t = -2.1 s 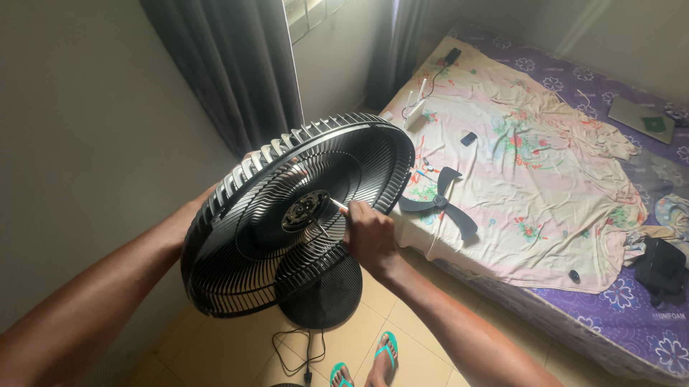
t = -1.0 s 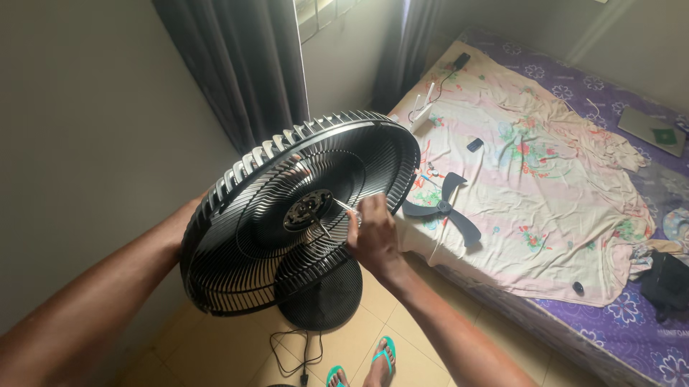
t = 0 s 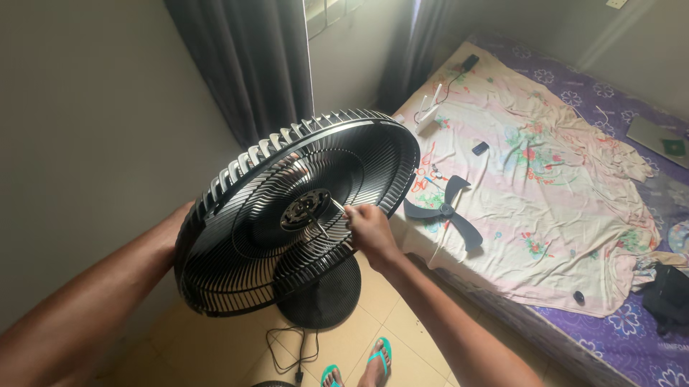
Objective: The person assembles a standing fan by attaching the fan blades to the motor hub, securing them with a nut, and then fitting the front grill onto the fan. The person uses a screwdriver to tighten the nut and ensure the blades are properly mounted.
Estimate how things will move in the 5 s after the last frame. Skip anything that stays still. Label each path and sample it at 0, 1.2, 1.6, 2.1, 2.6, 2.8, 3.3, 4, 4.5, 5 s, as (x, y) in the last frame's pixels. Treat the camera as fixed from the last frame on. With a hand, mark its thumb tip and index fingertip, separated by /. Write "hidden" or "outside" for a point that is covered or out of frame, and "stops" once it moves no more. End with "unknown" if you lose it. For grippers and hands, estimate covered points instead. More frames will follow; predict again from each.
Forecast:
right hand: (346, 206)/(344, 224) (354, 211)/(355, 218) (353, 206)/(360, 210) (349, 204)/(358, 214) (351, 215)/(350, 225) (353, 213)/(354, 219) (352, 212)/(352, 220) (344, 209)/(349, 212) (347, 204)/(345, 217) (344, 212)/(346, 210)

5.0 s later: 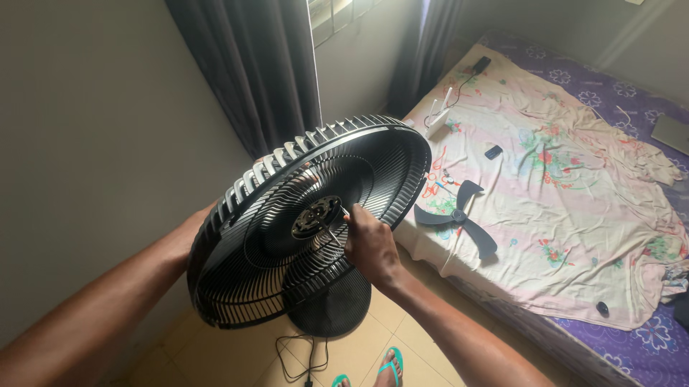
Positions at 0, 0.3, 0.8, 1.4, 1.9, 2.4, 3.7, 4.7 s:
small screwdriver: (346, 213) (350, 210) (347, 210) (348, 213) (348, 212) (346, 211) (394, 196) (336, 227)
right hand: (351, 220)/(354, 218) (355, 211)/(356, 220) (348, 211)/(354, 218) (349, 211)/(349, 226) (347, 215)/(357, 220) (345, 210)/(351, 221) (391, 198)/(391, 204) (332, 228)/(335, 226)

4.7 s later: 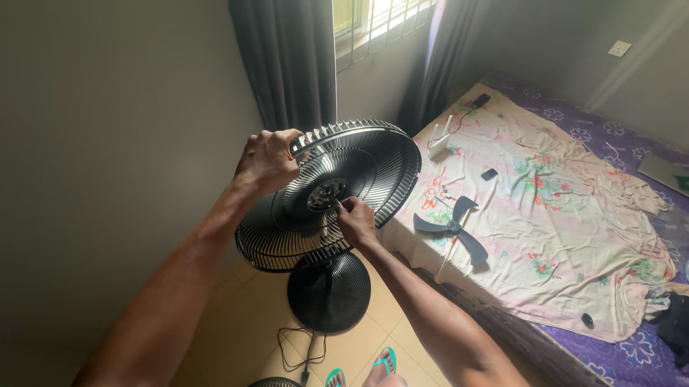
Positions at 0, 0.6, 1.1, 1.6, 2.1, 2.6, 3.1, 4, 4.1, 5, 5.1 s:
small screwdriver: (341, 205) (360, 203) (361, 201) (358, 199) (358, 199) (355, 197) (353, 199) (351, 209) (354, 211) (408, 240) (410, 242)
left hand: (305, 155)/(302, 144) (293, 98)/(300, 112) (304, 148)/(302, 155) (291, 139)/(298, 151) (290, 141)/(297, 154) (289, 141)/(296, 155) (294, 148)/(302, 160) (296, 152)/(301, 164) (307, 161)/(306, 165) (281, 180)/(276, 150) (279, 179)/(275, 151)
right hand: (338, 205)/(340, 205) (363, 208)/(361, 202) (363, 207)/(362, 197) (361, 206)/(359, 195) (363, 210)/(361, 197) (359, 203)/(357, 205) (354, 201)/(354, 205) (351, 210)/(353, 211) (352, 213)/(355, 212) (412, 248)/(417, 245) (415, 249)/(415, 246)

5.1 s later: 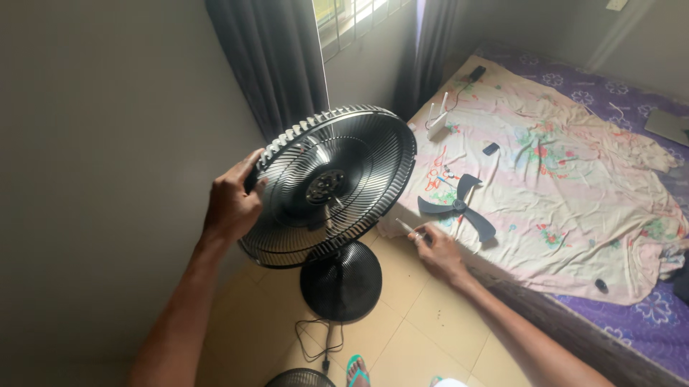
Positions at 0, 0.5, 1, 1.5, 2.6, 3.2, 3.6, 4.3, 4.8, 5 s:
small screwdriver: (408, 228) (422, 251) (350, 216) (346, 210) stops
left hand: (267, 178)/(259, 149) (322, 233)/(316, 229) (333, 220)/(318, 212) (323, 224)/(322, 217) (324, 226)/(321, 201) (324, 229)/(321, 205) (325, 229)/(320, 202) (325, 229)/(321, 203) (311, 227)/(311, 225) (183, 165)/(189, 168)
right hand: (414, 234)/(414, 231) (426, 256)/(420, 246) (354, 219)/(355, 215) (351, 218)/(350, 210) (350, 222)/(352, 217) (351, 220)/(352, 212) (351, 219)/(352, 214) (349, 217)/(351, 212) (348, 217)/(350, 213) (349, 219)/(354, 218)

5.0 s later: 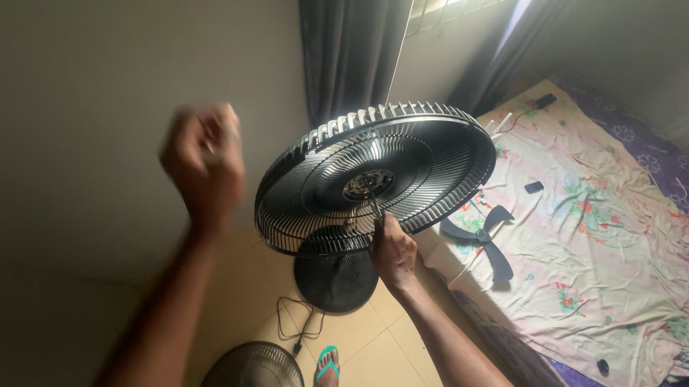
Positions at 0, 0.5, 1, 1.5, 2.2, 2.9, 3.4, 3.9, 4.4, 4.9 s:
small screwdriver: (378, 211) (374, 214) (375, 209) (377, 211) (448, 249) (655, 333) (627, 340) (592, 324) (590, 268) (534, 267)
left hand: (223, 116)/(229, 122) (344, 135)/(348, 133) (347, 141)/(354, 121) (349, 136)/(353, 121) (270, 115)/(283, 92) (519, 319)/(515, 315) (450, 319)/(444, 335) (428, 330)/(423, 350) (550, 280)/(508, 267) (537, 242)/(504, 235)
right hand: (378, 223)/(383, 223) (375, 227)/(379, 226) (375, 227)/(377, 225) (375, 223)/(373, 221) (452, 259)/(455, 253) (649, 337)/(649, 325) (622, 353)/(628, 342) (573, 316)/(577, 334) (581, 269)/(568, 272) (530, 269)/(525, 269)

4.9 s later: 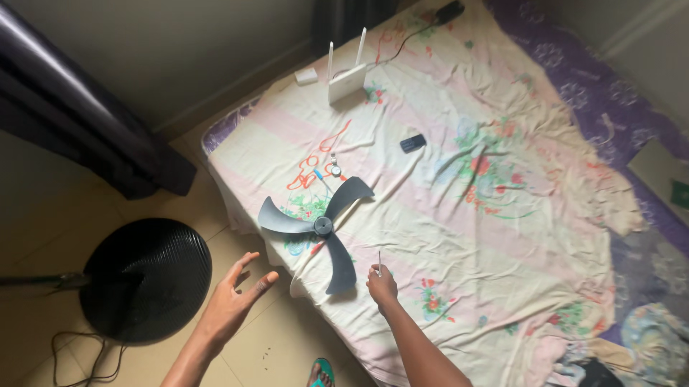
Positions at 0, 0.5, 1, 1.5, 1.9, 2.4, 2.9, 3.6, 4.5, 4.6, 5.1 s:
small screwdriver: (380, 266) (347, 267) (330, 318) outside outside outside outside outside outside outside outside
dark three-blade fan propeller: (323, 226) (319, 214) (261, 239) (187, 316) outside outside outside outside outside outside outside
left hand: (274, 278)/(256, 255) (286, 288)/(261, 267) (284, 241)/(267, 242) outside/(162, 360) outside outside outside outside outside outside outside
right hand: (371, 271)/(371, 269) (334, 266)/(336, 266) (290, 362)/(285, 347) outside outside outside outside outside outside outside outside

